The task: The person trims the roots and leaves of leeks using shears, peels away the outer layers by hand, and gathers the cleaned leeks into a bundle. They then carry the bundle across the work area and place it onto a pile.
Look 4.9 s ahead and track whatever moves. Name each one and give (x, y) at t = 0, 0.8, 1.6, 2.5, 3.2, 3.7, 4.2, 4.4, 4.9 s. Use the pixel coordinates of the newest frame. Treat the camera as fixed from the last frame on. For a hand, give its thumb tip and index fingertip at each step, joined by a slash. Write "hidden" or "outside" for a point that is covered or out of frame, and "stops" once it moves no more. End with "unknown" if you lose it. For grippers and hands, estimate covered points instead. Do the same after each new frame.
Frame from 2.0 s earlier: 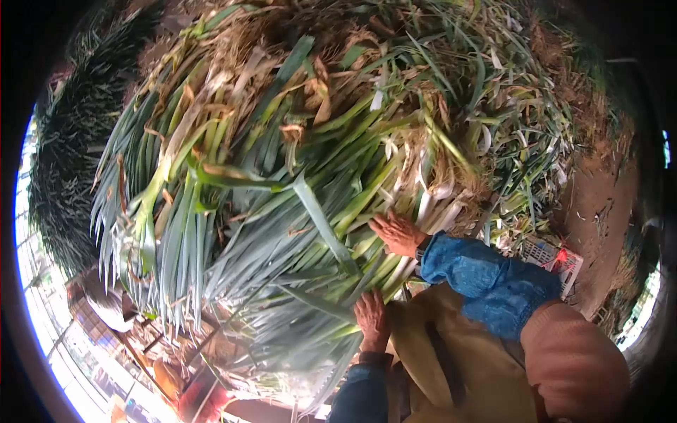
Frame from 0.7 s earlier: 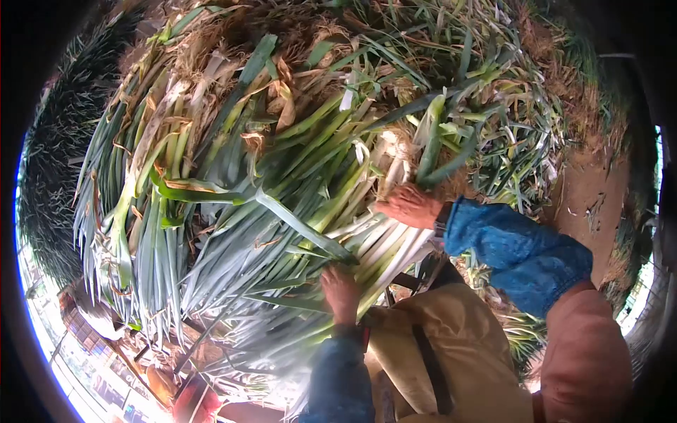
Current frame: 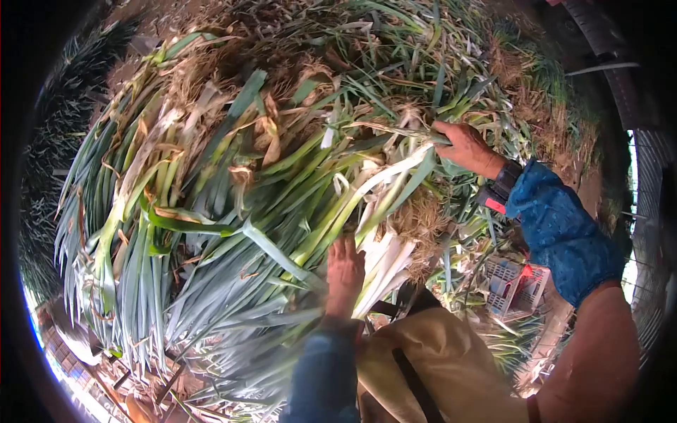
bundle of peeled leeks: (365, 291) (365, 291) (365, 291) (365, 291) (365, 291) (365, 291) (365, 291) (365, 291) (337, 284)
leek with curved white stalk: (338, 222) (354, 238) (398, 340) (319, 236) (328, 257) (321, 235) (322, 262) (315, 276) hidden
leek with straight white stalk: hidden hidden hidden hidden (343, 250) (336, 238) (336, 265) (328, 279) hidden
thin leek with dry skin: hidden hidden hidden (360, 228) (371, 224) (373, 215) (379, 208) (397, 212) (440, 222)
left hand: (355, 257)/(351, 245) (349, 261)/(337, 253) (401, 406)/(396, 383) (311, 265)/(307, 252) (330, 280)/(319, 272) (333, 253)/(321, 248) (332, 300)/(317, 288) (325, 312)/(307, 300) (374, 273)/(368, 263)
right hand: (440, 146)/(434, 125) (522, 133)/(522, 125) (404, 135)/(405, 110) (366, 174)/(366, 150) (513, 87)/(510, 73) (400, 184)/(407, 171) (478, 128)/(477, 123) (492, 126)/(490, 117) (476, 262)/(469, 253)

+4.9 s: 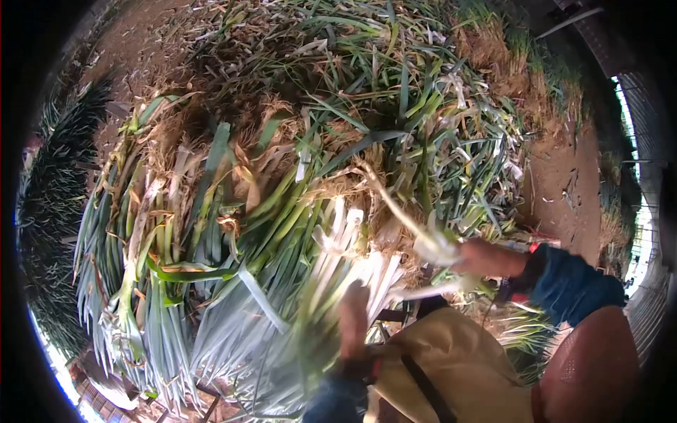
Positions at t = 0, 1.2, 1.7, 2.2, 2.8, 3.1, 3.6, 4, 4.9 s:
bundle of peeled leeks: (330, 307) (330, 333) stops
thin leek with dry skin: (418, 233) (389, 254) (354, 269) (343, 271) (333, 308) (322, 332) (325, 334) (331, 331) (388, 199)
left hand: (359, 294)/(355, 283) (403, 308)/(401, 301) (365, 316)/(364, 310) (319, 345)/(320, 343) (306, 365)/(302, 366) (307, 358)/(307, 357) (312, 353)/(308, 345) (314, 350)/(311, 343) (329, 336)/(325, 335)
right hand: (454, 268)/(447, 261) (392, 216)/(381, 216) (351, 296)/(352, 290) (418, 181)/(418, 187) (355, 296)/(336, 276) (346, 318)/(339, 310) (353, 317)/(355, 308) (356, 319)/(360, 310) (460, 199)/(455, 196)

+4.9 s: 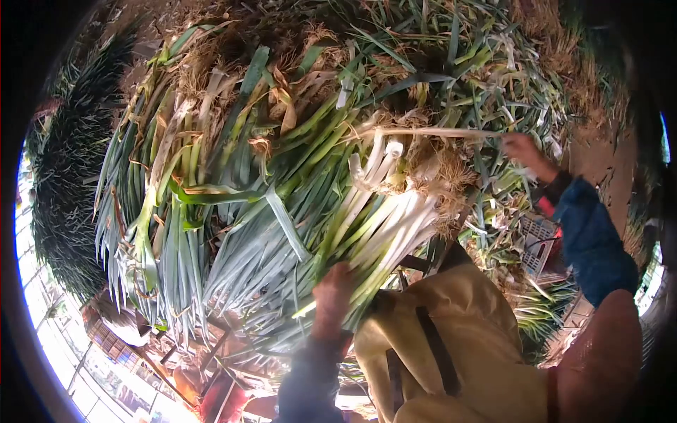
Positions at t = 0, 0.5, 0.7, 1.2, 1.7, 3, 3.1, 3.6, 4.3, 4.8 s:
bundle of peeled leeks: (360, 259) (360, 259) (360, 259) (357, 243) (352, 241) (419, 213) (411, 221) (402, 219) (385, 205) (387, 218)
thin leek with dry skin: (434, 132) (377, 135) (377, 135) (377, 135) hidden hidden hidden hidden hidden hidden
handful of stripped leek leaves: hidden hidden hidden hidden hidden (391, 165) (428, 140) hidden hidden hidden
left hand: (353, 271)/(349, 269) (351, 232)/(336, 222) (361, 235)/(342, 230) (379, 248)/(356, 241) (387, 259)/(365, 251) (392, 259)/(359, 240) (382, 253)/(357, 241) (388, 262)/(372, 258) (387, 247)/(368, 223) (393, 252)/(376, 229)
right hand: (505, 151)/(500, 147) (403, 191)/(393, 169) (411, 187)/(404, 178) (473, 120)/(470, 116) (369, 189)/(346, 176) (445, 164)/(441, 162) (478, 129)/(473, 126) (428, 136)/(434, 126) (408, 144)/(404, 138) (448, 108)/(447, 108)

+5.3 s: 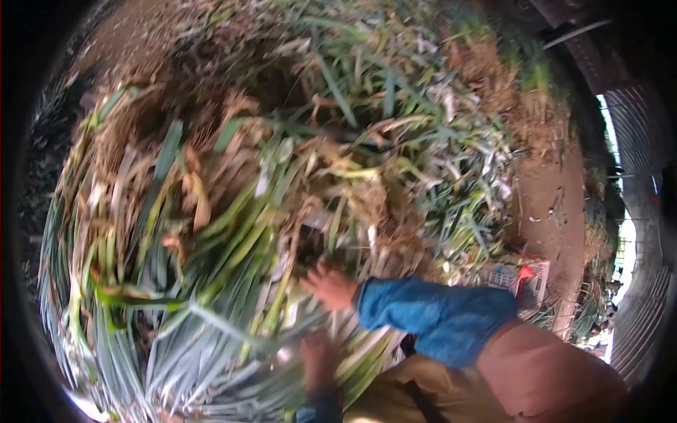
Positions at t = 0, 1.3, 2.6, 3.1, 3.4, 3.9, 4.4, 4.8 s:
bundle of peeled leeks: (344, 349) (346, 348) (352, 321) (351, 332) (341, 335) (349, 333) (348, 340) (345, 344)
handful of stripped leek leaves: hidden (412, 131) (412, 166) (419, 118) (397, 133) stops
left hand: (349, 353)/(325, 336) (350, 350)/(321, 326) (426, 298)/(415, 281) (392, 331)/(390, 321) (340, 323)/(325, 313) (345, 324)/(322, 322) stops
right hand: (324, 297)/(307, 275) (464, 143)/(472, 126) (466, 184)/(469, 181) (491, 101)/(493, 94) (410, 189)/(416, 189) (396, 198)/(402, 199) (384, 217)/(399, 204) (416, 183)/(421, 184)

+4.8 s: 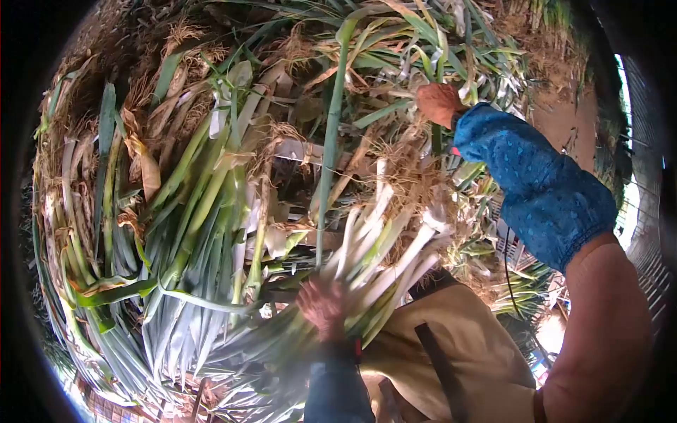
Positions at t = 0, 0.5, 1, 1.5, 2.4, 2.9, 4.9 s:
bundle of peeled leeks: (338, 301) (336, 297) (333, 299) (316, 306) (326, 305) (335, 310) (328, 272)
left hand: (339, 279)/(312, 275) (339, 279)/(308, 271) (354, 280)/(323, 261) (379, 292)/(335, 260) (340, 251)/(310, 243) (337, 250)/(306, 243) (366, 364)/(365, 348)
right hand: (422, 101)/(429, 102) (461, 77)/(459, 74) (424, 140)/(419, 135) (413, 237)/(413, 215) (453, 129)/(451, 122) (410, 138)/(409, 131) (328, 291)/(334, 282)

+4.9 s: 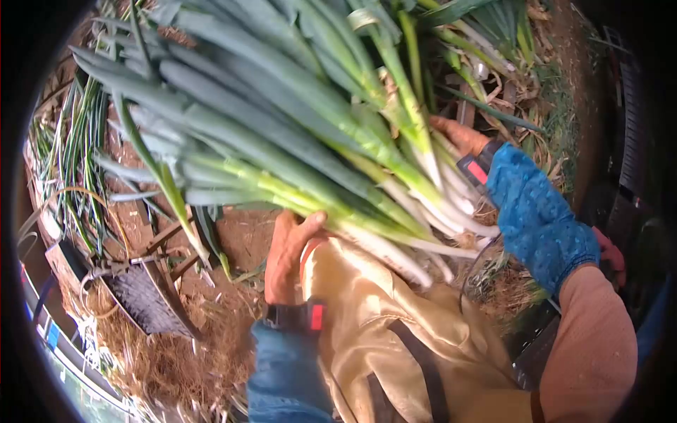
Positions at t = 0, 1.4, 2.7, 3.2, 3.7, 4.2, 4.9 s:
bundle of peeled leeks: (317, 137) (420, 189) outside (329, 394) stops
trimmed leek with forked leaves: hidden hidden hidden (348, 418) outside outside hidden
left hand: (321, 217)/(313, 209) (450, 394)/(470, 368) outside (342, 417)/(339, 416) outside outside unknown
right hand: (426, 121)/(412, 130) (575, 348)/(555, 320) outside outside/(314, 415) outside outside (499, 421)/(506, 409)

